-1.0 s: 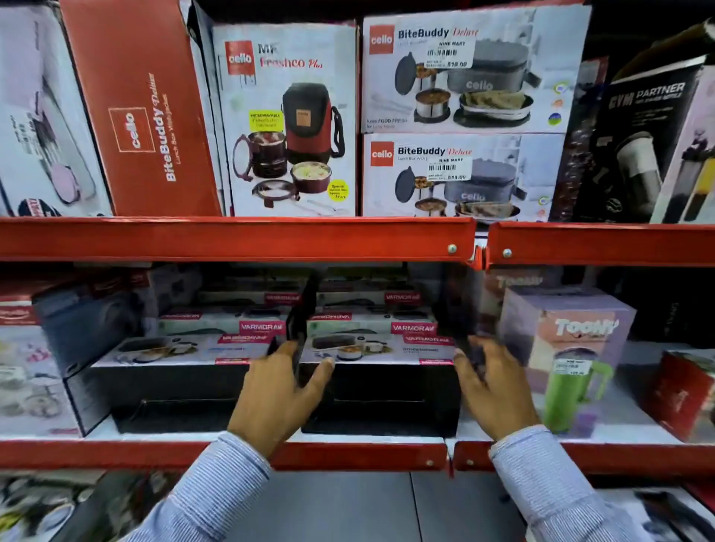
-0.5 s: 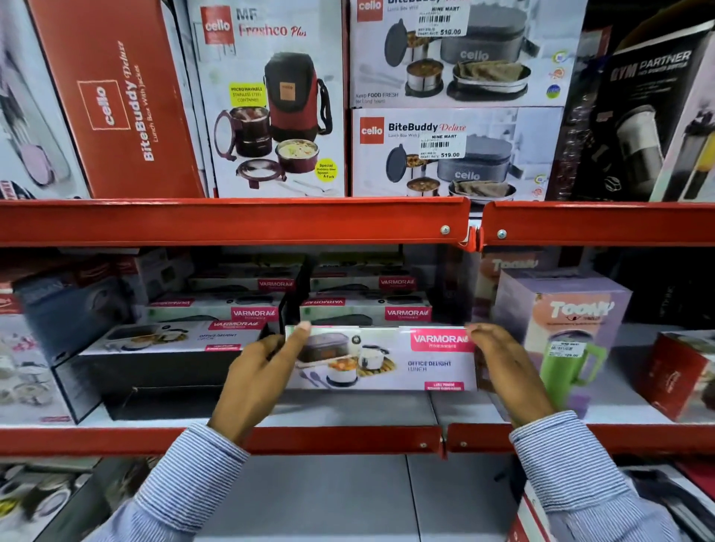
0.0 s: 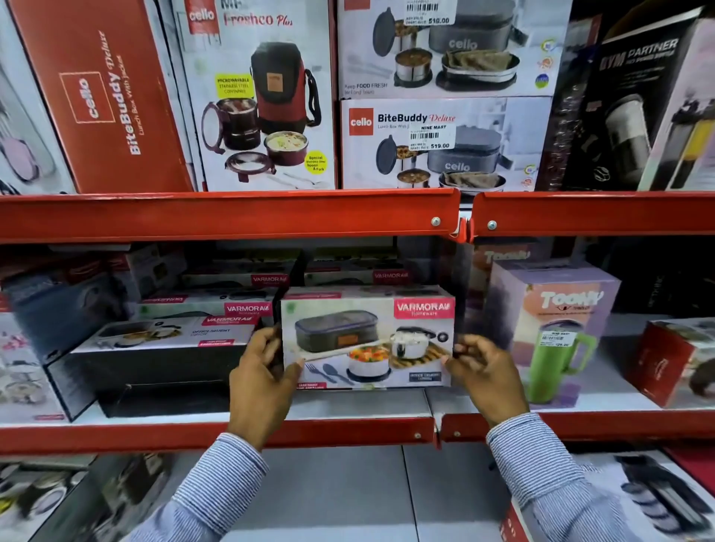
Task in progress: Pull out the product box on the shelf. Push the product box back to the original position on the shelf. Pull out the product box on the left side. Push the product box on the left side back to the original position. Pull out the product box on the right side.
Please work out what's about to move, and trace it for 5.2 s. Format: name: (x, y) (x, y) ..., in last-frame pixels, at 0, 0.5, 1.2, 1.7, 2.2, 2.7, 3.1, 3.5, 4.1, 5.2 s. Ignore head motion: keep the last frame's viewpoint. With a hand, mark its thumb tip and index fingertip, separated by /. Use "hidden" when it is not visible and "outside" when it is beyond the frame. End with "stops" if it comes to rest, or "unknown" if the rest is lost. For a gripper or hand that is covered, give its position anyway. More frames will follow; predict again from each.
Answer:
Varmora lunch box carton: (369, 339) (367, 361) (373, 361) stops
Varmora lunch box carton: (168, 364) (168, 364) (168, 364) (168, 364) (167, 358) (179, 340) (194, 363) (189, 364) (174, 374) (163, 374)
left hand: (303, 365)/(285, 330) (302, 389)/(290, 360) (241, 392)/(217, 329) (81, 385)/(61, 345) (73, 339)/(90, 363) (92, 377)/(84, 346) (108, 403)/(105, 371) (115, 394)/(105, 370) (92, 400)/(89, 381) (298, 421)/(283, 387)
right hand: (443, 364)/(450, 344) (430, 390)/(442, 369) (307, 375)/(325, 316) (180, 355)/(228, 312) (221, 336)/(253, 331) (234, 366)/(254, 344) (242, 390)/(256, 378) (241, 395)/(262, 370) (241, 409)/(262, 380) (427, 409)/(439, 383)

